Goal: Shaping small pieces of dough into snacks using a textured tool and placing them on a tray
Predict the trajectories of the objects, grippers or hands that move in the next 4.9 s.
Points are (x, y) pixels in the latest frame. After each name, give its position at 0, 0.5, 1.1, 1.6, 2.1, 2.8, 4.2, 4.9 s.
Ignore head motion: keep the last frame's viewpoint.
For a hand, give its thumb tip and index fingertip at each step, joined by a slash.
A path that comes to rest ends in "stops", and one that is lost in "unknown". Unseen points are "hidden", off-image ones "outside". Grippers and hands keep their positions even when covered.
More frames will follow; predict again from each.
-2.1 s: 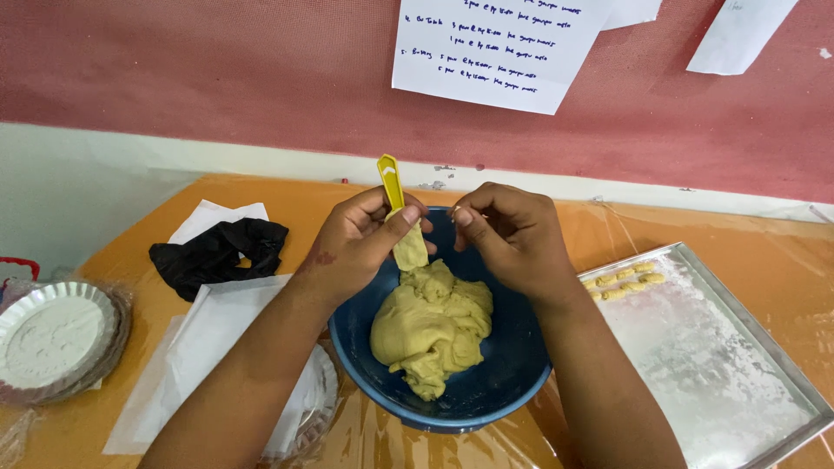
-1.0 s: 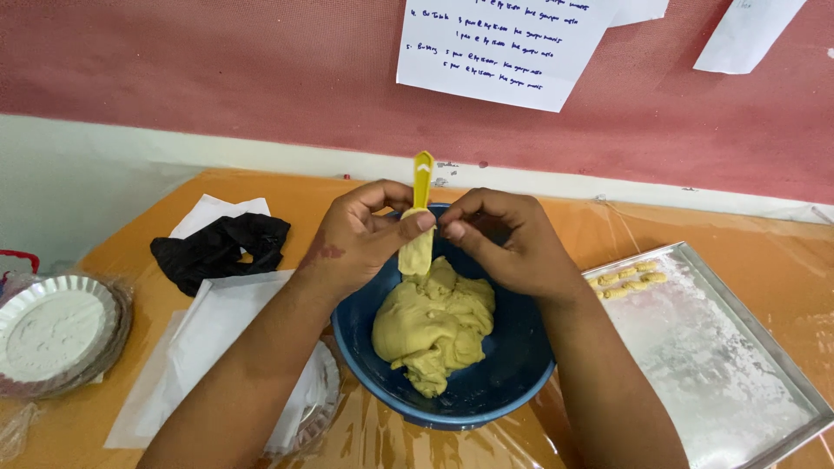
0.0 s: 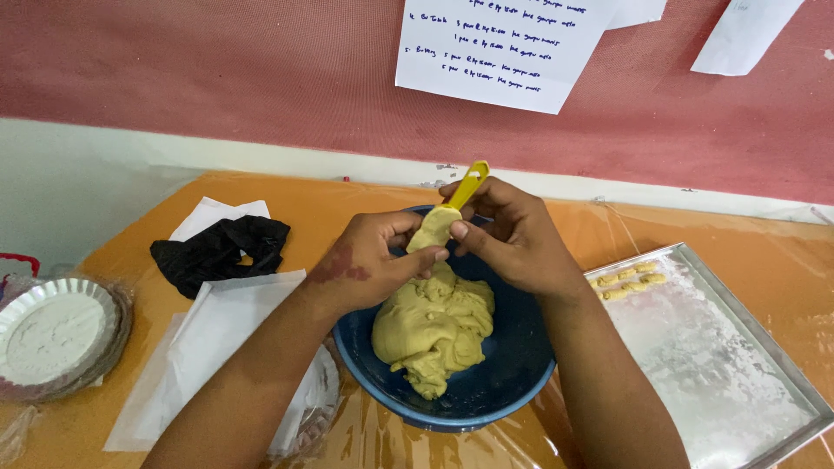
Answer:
yellow ridged plastic paddle: (448, 211) (467, 200) (471, 200) (471, 199) (467, 203) (452, 229) stops
small piece of dough: (433, 231) (437, 209) (441, 205) (441, 205) (441, 204) (424, 230) stops
left hand: (443, 249)/(441, 245) (430, 218)/(432, 213) (417, 205)/(428, 198) (425, 214)/(434, 215) (420, 203)/(428, 204) (431, 222)/(443, 222) (426, 227)/(444, 223) (421, 228)/(440, 224)
right hand: (451, 224)/(444, 200) (467, 206)/(474, 186) (470, 202)/(475, 190) (476, 201)/(479, 189) (478, 193)/(468, 188) (448, 227)/(446, 218) stops

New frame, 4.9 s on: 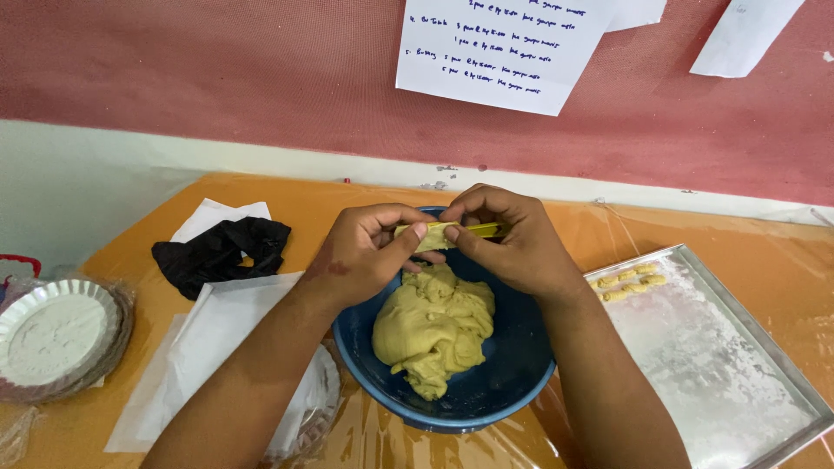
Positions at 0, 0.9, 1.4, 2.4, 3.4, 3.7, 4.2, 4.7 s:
yellow ridged plastic paddle: (452, 233) (448, 233) (456, 225) (433, 211) (442, 239) (450, 241) (443, 220) (445, 217)
small piece of dough: (427, 236) (423, 237) (428, 225) (428, 187) (457, 229) (469, 226) (454, 194) (455, 193)
left hand: (420, 229)/(440, 225) (427, 229)/(443, 226) (440, 243)/(444, 220) (422, 211)/(430, 211) (440, 250)/(447, 263) (448, 251)/(452, 263) (446, 263)/(455, 232) (446, 269)/(456, 230)
right hand: (447, 231)/(444, 219) (447, 228)/(440, 219) (452, 218)/(451, 209) (437, 246)/(438, 239) (477, 199)/(469, 197) (509, 191)/(470, 203) (435, 249)/(438, 196) (449, 214)/(450, 187)

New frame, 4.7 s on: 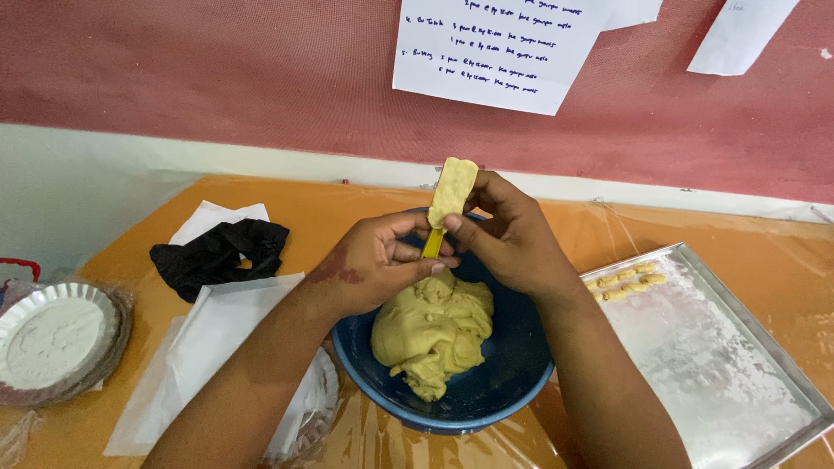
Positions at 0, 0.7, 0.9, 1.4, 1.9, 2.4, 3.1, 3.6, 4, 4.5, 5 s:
yellow ridged plastic paddle: (442, 218) (444, 221) (448, 225) (447, 226) (451, 230) (428, 201) (400, 176) (426, 198) (446, 222) stops
small piece of dough: (452, 193) (455, 195) (459, 199) (462, 199) (470, 202) (435, 163) (396, 136) (434, 162) (463, 193) (470, 194) (471, 186)
left hand: (444, 270)/(453, 230) (445, 270)/(456, 229) (444, 278)/(455, 237) (445, 277)/(453, 244) (445, 281)/(455, 252) (437, 252)/(440, 222) (420, 222)/(420, 187) (435, 250)/(437, 219) (440, 271)/(450, 243) stops
right hand: (446, 215)/(447, 187) (441, 230)/(453, 158) (441, 231)/(454, 159) (451, 222)/(467, 158) (478, 190)/(484, 151) (525, 162)/(508, 152) (453, 208)/(447, 200) (474, 193)/(473, 153) (454, 211)/(473, 161) (498, 175)/(487, 164) (470, 192)/(489, 170)

